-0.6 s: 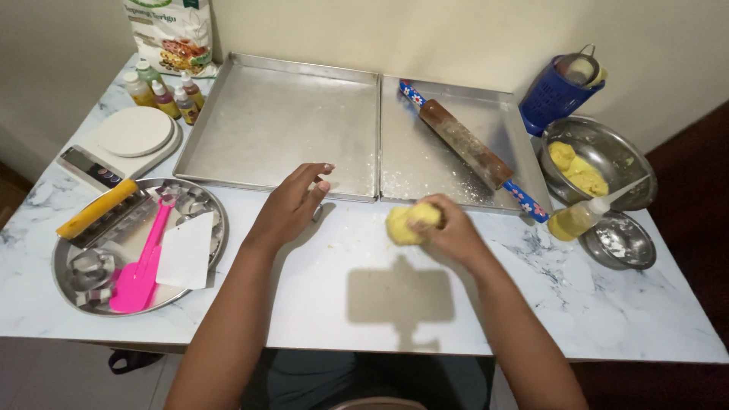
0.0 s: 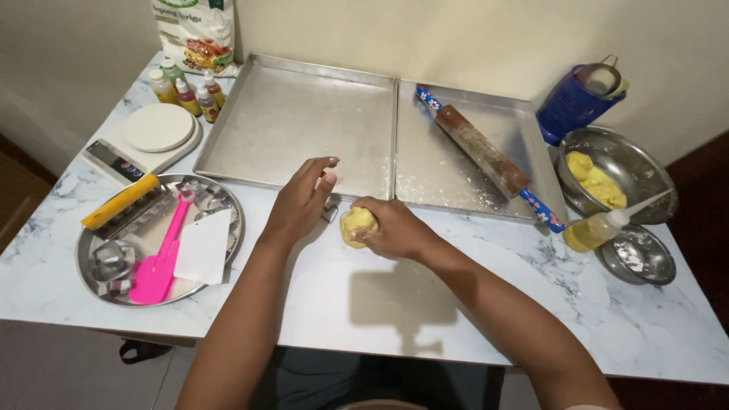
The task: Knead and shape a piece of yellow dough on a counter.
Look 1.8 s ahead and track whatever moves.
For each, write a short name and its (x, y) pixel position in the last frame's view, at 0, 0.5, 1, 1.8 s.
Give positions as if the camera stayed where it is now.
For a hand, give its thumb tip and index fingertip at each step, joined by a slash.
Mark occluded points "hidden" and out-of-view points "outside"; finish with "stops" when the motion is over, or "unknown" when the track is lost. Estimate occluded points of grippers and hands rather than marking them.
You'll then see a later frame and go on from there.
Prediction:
ball of yellow dough: (358, 227) (355, 232) (361, 236) (391, 253)
left hand: (334, 173)/(335, 159) (332, 172)/(334, 160) (347, 209)/(343, 201) (326, 200)/(344, 180)
right hand: (353, 237)/(352, 212) (356, 240)/(348, 220) (362, 250)/(357, 218) (390, 281)/(378, 225)

